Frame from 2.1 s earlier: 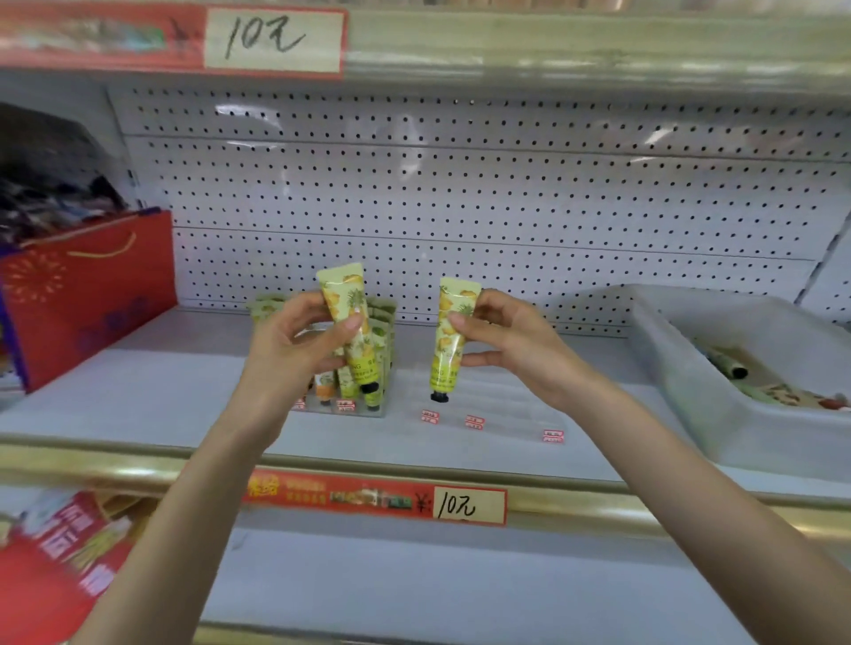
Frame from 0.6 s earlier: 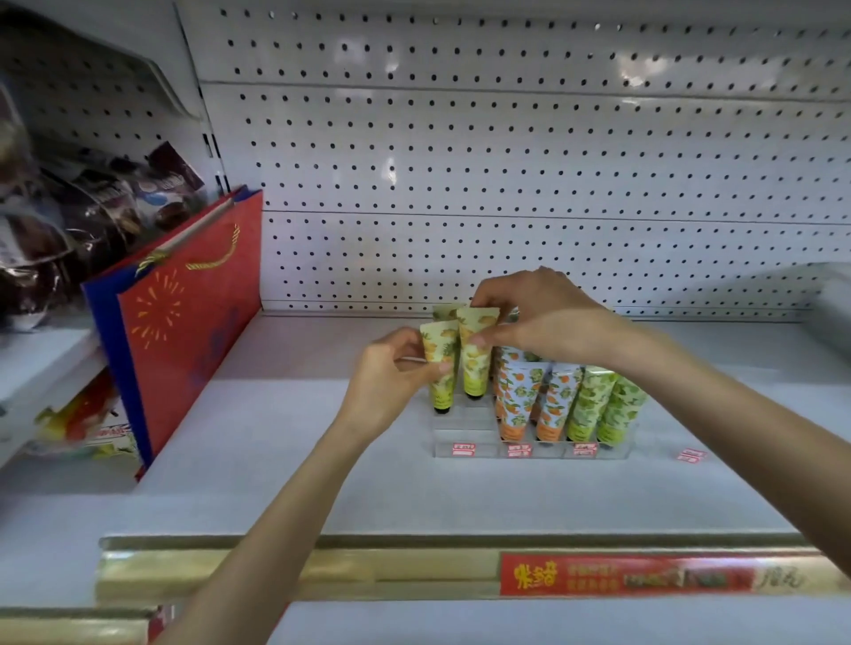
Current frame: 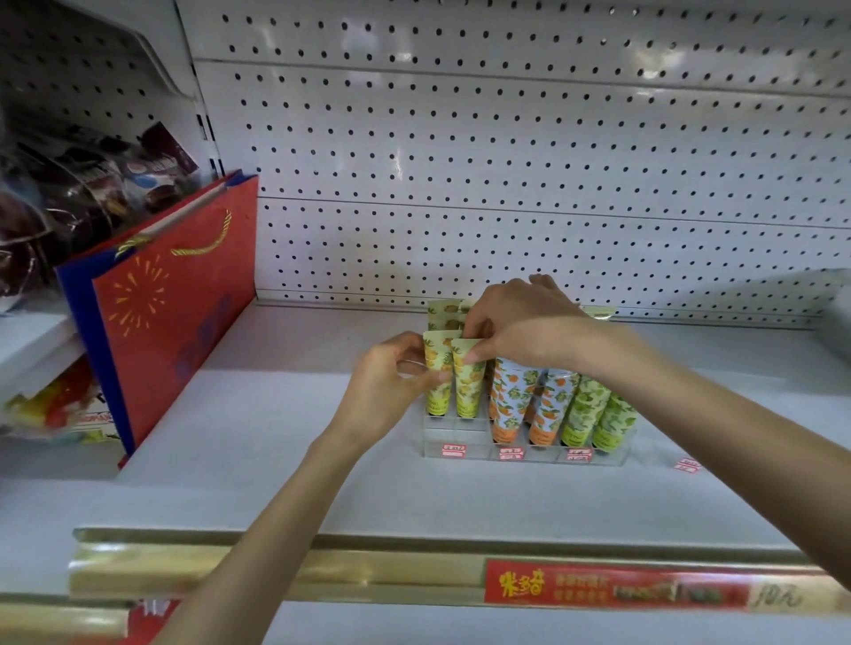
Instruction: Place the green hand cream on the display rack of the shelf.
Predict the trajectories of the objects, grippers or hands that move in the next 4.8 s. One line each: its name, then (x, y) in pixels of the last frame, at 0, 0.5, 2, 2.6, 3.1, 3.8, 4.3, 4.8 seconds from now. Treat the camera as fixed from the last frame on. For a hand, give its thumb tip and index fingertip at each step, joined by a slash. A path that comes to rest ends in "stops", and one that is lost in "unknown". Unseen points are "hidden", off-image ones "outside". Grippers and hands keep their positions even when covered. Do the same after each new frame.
left hand: (452, 372)/(446, 356) (453, 378)/(446, 356) (711, 385)/(621, 305) outside outside outside outside outside
right hand: (457, 349)/(461, 335) (468, 348)/(470, 327) outside outside outside outside outside outside

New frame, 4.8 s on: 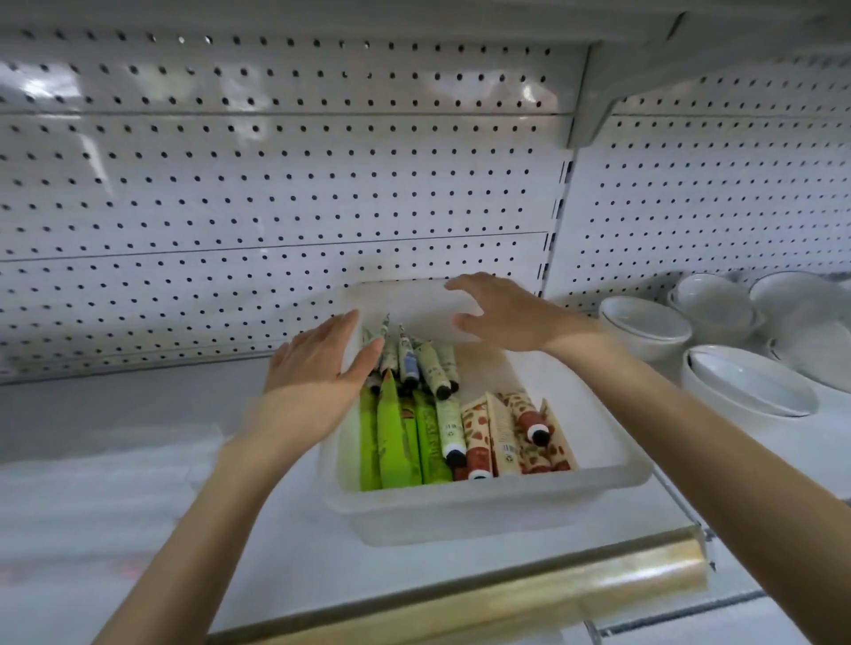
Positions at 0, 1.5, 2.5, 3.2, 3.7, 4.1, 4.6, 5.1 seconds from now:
green pineapple-print hand cream tube: (433, 370) (468, 337) (361, 324) (353, 332) (292, 338) (191, 365) outside outside
green pineapple-print hand cream tube: (451, 427) (451, 427) (450, 426) (424, 409) (395, 344) (287, 364) (75, 397) outside
left hand: (376, 336)/(356, 300) (357, 321)/(352, 297) (365, 311)/(368, 307) (355, 313)/(359, 310) (289, 309)/(297, 308) (190, 331)/(195, 321) outside outside
right hand: (454, 313)/(444, 279) (467, 341)/(456, 334) (421, 412)/(456, 407) (429, 410)/(412, 378) (401, 341)/(373, 314) (284, 351)/(275, 321) (80, 373)/(88, 343) outside

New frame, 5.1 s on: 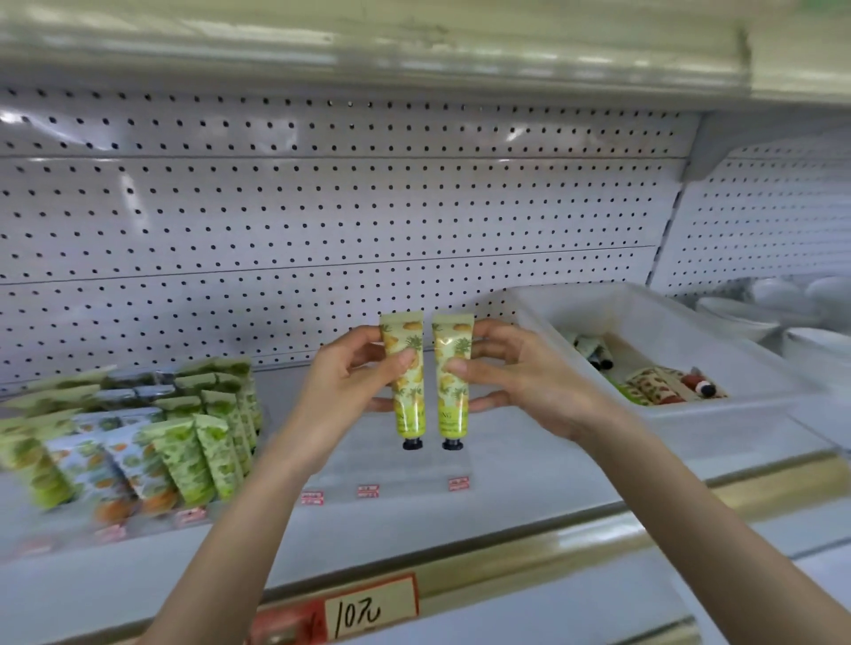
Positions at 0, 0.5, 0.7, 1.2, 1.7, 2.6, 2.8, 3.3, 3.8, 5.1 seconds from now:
green pineapple-print hand cream tube: (407, 380) (344, 473) (273, 493) outside outside outside (0, 488) outside stops
green pineapple-print hand cream tube: (452, 380) (433, 459) (396, 470) (127, 451) outside (43, 479) stops
left hand: (411, 351)/(413, 338) (345, 446)/(342, 425) (266, 461)/(262, 446) outside outside outside outside outside outside (151, 460)/(165, 384)
right hand: (447, 365)/(441, 339) (426, 444)/(419, 419) (385, 455)/(381, 434) (68, 438)/(79, 405) outside outside/(9, 437) outside/(20, 435) (3, 458)/(12, 436) outside/(16, 344) (346, 455)/(401, 371)

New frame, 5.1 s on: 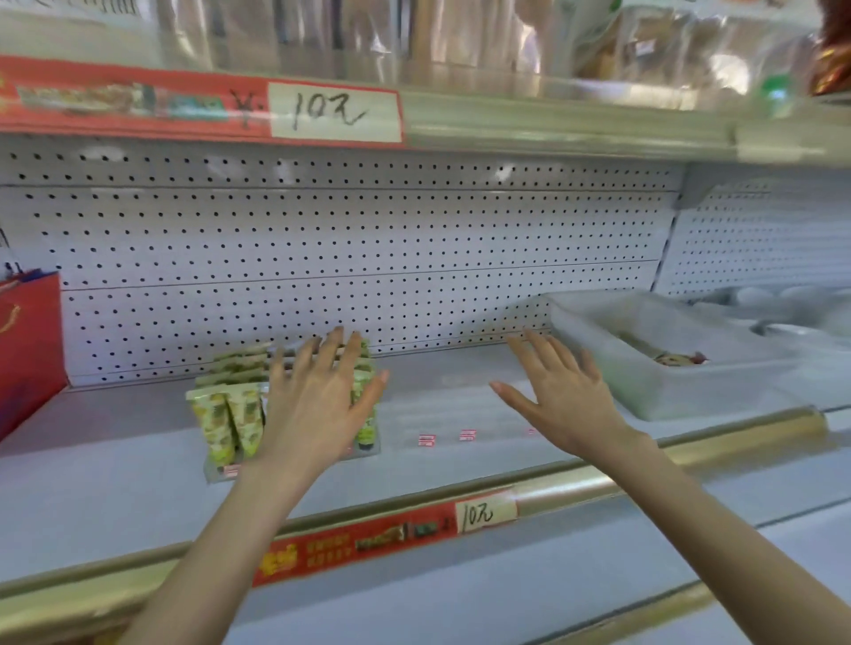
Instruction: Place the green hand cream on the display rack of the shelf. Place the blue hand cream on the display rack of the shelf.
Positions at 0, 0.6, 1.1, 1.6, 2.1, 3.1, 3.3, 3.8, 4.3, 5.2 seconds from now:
blue floral hand cream tube: hidden hidden hidden hidden (661, 322) (624, 336) (627, 334) (650, 298) (653, 286) (629, 284)
left hand: (384, 374)/(354, 340) (517, 392)/(465, 372) (575, 341)/(537, 312) (584, 314)/(551, 295) (634, 309)/(592, 294) (623, 305)/(598, 292) (628, 303)/(604, 291) (626, 304)/(605, 295) (640, 300)/(634, 301) (616, 298)/(613, 295)
right hand: (491, 380)/(510, 333) (612, 392)/(616, 345) (630, 345)/(637, 321) (660, 308)/(659, 291) (670, 301)/(660, 285) (627, 342)/(611, 335) (623, 343)/(613, 336) (628, 297)/(640, 297) (637, 264)/(624, 281) (625, 337)/(622, 334)

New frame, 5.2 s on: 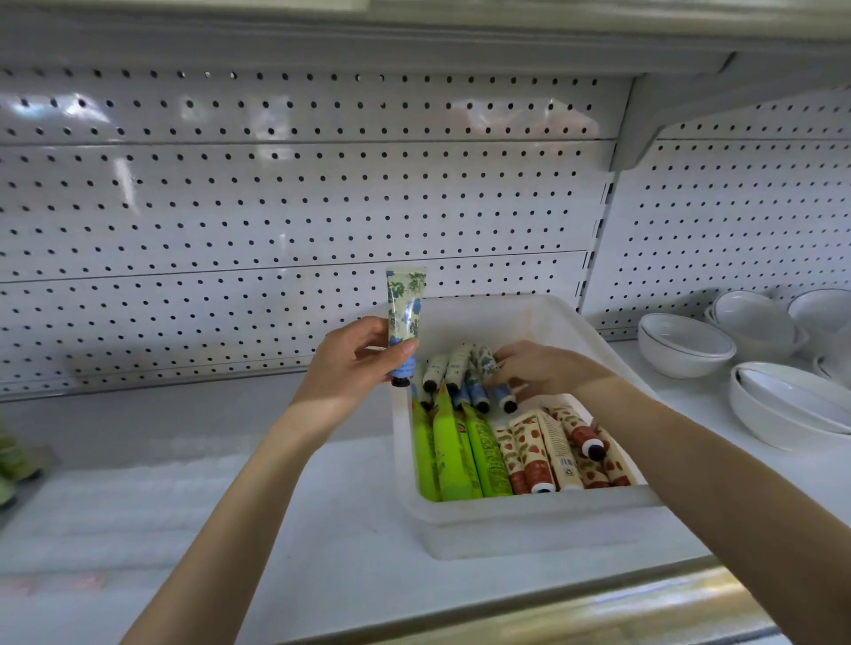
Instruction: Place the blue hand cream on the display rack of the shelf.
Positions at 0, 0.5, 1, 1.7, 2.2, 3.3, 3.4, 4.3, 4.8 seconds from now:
blue floral hand cream tube: (403, 327) (360, 353) (268, 397) outside outside (65, 419) (67, 422) (61, 435) (72, 437)
blue floral hand cream tube: (495, 379) (461, 344) (354, 376) (73, 403) outside (108, 415) (110, 422) (115, 429) (108, 430)
left hand: (410, 342)/(410, 334) (372, 363)/(369, 354) (286, 399)/(290, 388) (25, 407)/(11, 403) outside (71, 423)/(62, 401) (72, 427)/(63, 404) (63, 419)/(70, 391) outside
right hand: (485, 382)/(486, 375) (458, 347)/(442, 328) (349, 370)/(347, 349) (94, 391)/(99, 368) outside/(31, 382) (106, 417)/(127, 401) (104, 423)/(126, 406) (108, 435)/(126, 410) (91, 399)/(122, 377)

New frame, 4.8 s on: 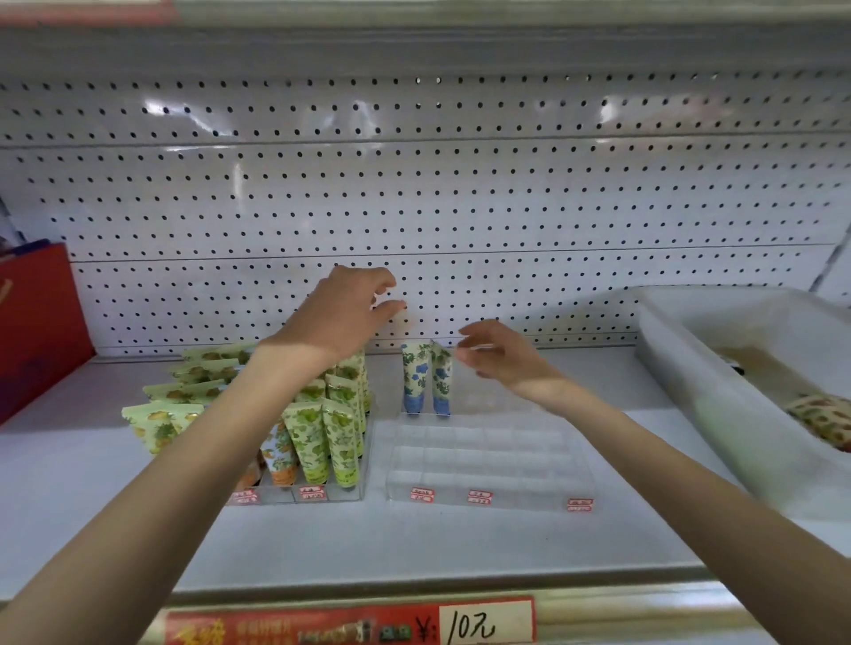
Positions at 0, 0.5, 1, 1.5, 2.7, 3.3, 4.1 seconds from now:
blue floral hand cream tube: hidden hidden hidden hidden (708, 356) (729, 288) (767, 272)
left hand: (403, 298)/(395, 282) (420, 285)/(412, 240) (544, 330)/(523, 272) (700, 354)/(653, 305) (724, 323)/(683, 300) (732, 292)/(702, 282) (775, 258)/(782, 251)
right hand: (453, 350)/(456, 335) (540, 297)/(545, 263) (693, 361)/(711, 305) outside (703, 369)/(720, 365) (749, 307)/(737, 311) (737, 357)/(736, 373)

